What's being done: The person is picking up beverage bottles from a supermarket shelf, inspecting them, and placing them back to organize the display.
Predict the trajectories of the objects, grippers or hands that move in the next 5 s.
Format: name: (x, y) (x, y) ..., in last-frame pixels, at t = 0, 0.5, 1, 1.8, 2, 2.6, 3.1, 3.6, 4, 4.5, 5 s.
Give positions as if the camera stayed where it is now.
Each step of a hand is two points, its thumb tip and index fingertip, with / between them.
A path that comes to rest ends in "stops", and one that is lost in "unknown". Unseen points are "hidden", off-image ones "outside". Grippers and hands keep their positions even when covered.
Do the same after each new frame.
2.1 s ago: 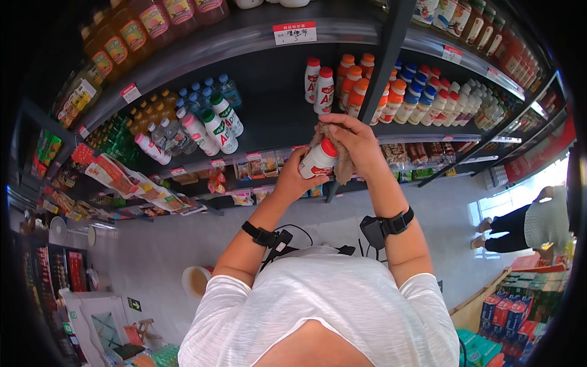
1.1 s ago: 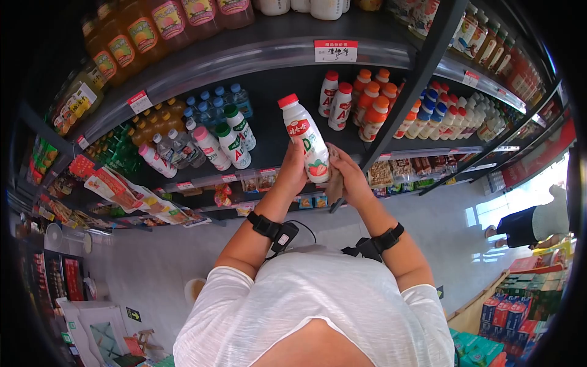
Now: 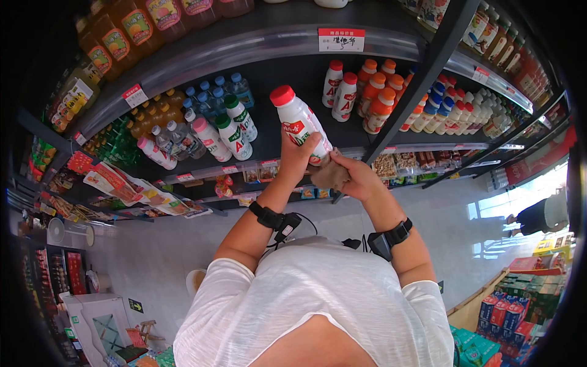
white AD drink bottle with red cap: (302, 127) (331, 155) (325, 154) (275, 121) (276, 118) (277, 121) (278, 118) (275, 113) (269, 103) (261, 86) (260, 86)
brown wiping cloth: (330, 174) (346, 128) (343, 153) (325, 168) (323, 168) (306, 163) hidden hidden hidden hidden hidden
left hand: (316, 133)/(300, 117) (328, 153)/(343, 154) (325, 155)/(336, 153) (293, 125)/(274, 116) (295, 125)/(274, 114) (284, 142)/(263, 120) (275, 145)/(267, 119) (274, 138)/(265, 114) (270, 127)/(259, 106) (267, 126)/(251, 103) (267, 128)/(252, 106)
right hand: (335, 151)/(324, 154) (344, 120)/(345, 96) (343, 126)/(329, 124) (320, 158)/(319, 147) (318, 156)/(316, 149) (298, 149)/(299, 137) (273, 138)/(292, 123) (272, 130)/(288, 116) (266, 121)/(282, 108) (260, 104)/(272, 92) (258, 101)/(270, 88)

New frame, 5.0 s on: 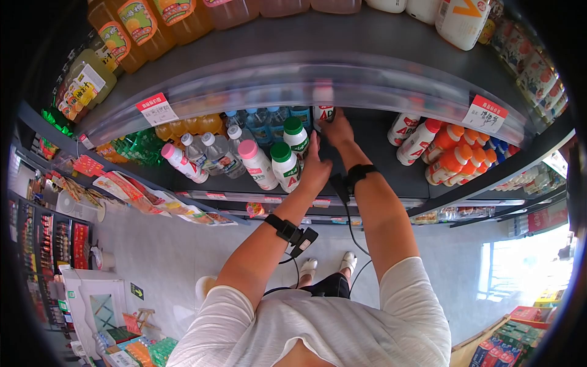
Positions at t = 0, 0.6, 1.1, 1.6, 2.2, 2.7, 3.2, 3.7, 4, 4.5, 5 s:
white AD drink bottle with red cap: (417, 142) (417, 142) (417, 142) (418, 141) (392, 181) (380, 199) (414, 239) (443, 253) (441, 244) (439, 236) (422, 197)
brown wiping cloth: hidden (327, 141) (388, 181) (415, 164) (395, 210) (427, 211) (449, 220) (461, 256) (493, 260) (477, 240) (427, 239)
left hand: (327, 162)/(312, 131) (331, 168)/(315, 138) (342, 180)/(336, 153) (349, 189)/(350, 164) (371, 210)/(370, 167) (374, 241)/(372, 194) (399, 277)/(412, 238) (426, 292)/(441, 257) (420, 277)/(434, 233) (422, 276)/(433, 228) (407, 214)/(427, 201)
right hand: (318, 123)/(333, 109) (321, 126)/(343, 111) (391, 161)/(399, 155) (411, 141)/(426, 136) (394, 183)/(396, 176) (456, 202)/(443, 194) (454, 214)/(452, 189) (483, 229)/(464, 217) (507, 248)/(497, 225) (492, 216)/(483, 196) (416, 248)/(443, 215)

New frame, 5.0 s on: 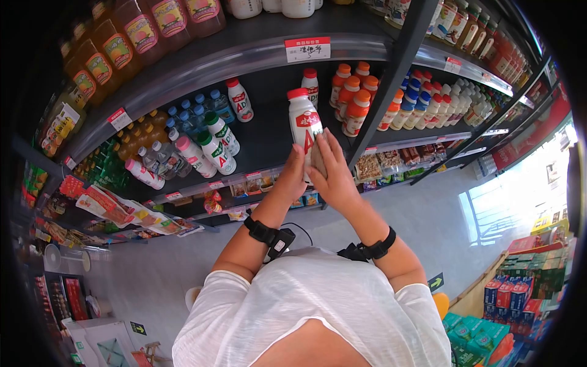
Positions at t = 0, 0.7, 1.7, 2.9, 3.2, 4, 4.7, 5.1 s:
white AD drink bottle with red cap: (305, 131) (320, 162) (290, 145) (289, 148) (281, 148) (261, 131) (246, 118) (240, 115)
brown wiping cloth: (316, 159) (344, 166) (303, 169) (303, 154) (291, 162) hidden hidden hidden
left hand: (291, 144)/(318, 136) (300, 151)/(338, 167) (282, 140)/(310, 140) (300, 164)/(285, 151) (292, 162)/(275, 151) (262, 144)/(252, 129) (251, 137)/(239, 128) (248, 130)/(239, 122)
right hand: (311, 169)/(321, 135) (344, 126)/(317, 129) (298, 181)/(298, 154) (300, 152)/(295, 137) (287, 168)/(278, 152) (258, 151)/(270, 136) (246, 137)/(257, 119) (244, 131)/(253, 115)

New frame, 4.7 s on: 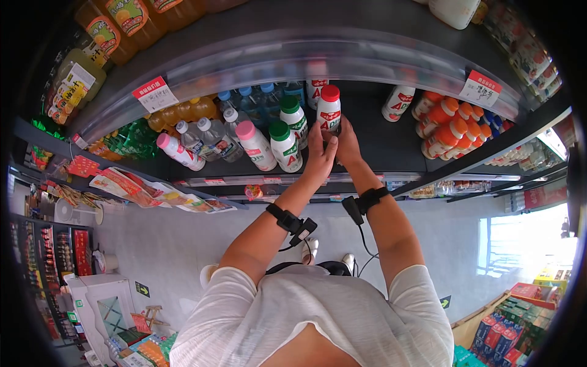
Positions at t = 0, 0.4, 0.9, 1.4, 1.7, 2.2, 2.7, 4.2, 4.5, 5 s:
white AD drink bottle with red cap: (316, 87) (316, 87) (316, 87) (316, 87) (316, 87) (316, 87) (318, 85) (393, 106) (416, 116) (421, 120)
white AD drink bottle with red cap: (328, 112) (321, 106) (317, 102) (316, 102) (317, 101) (341, 102) (350, 102) (413, 134) (428, 144) (432, 144)
left hand: (335, 140)/(317, 122) (334, 130)/(318, 114) (329, 123)/(315, 110) (330, 122)/(315, 110) (330, 122)/(314, 109) (335, 115)/(322, 106) (330, 98)/(309, 89) (399, 118)/(386, 95) (421, 128)/(411, 105) (422, 133)/(411, 107)
right hand: (322, 133)/(337, 114) (319, 124)/(332, 106) (317, 120)/(329, 103) (314, 119)/(329, 102) (315, 119)/(330, 103) (332, 117)/(350, 105) (340, 117)/(357, 104) (398, 149)/(412, 140) (411, 155)/(426, 148) (413, 155)/(428, 148)

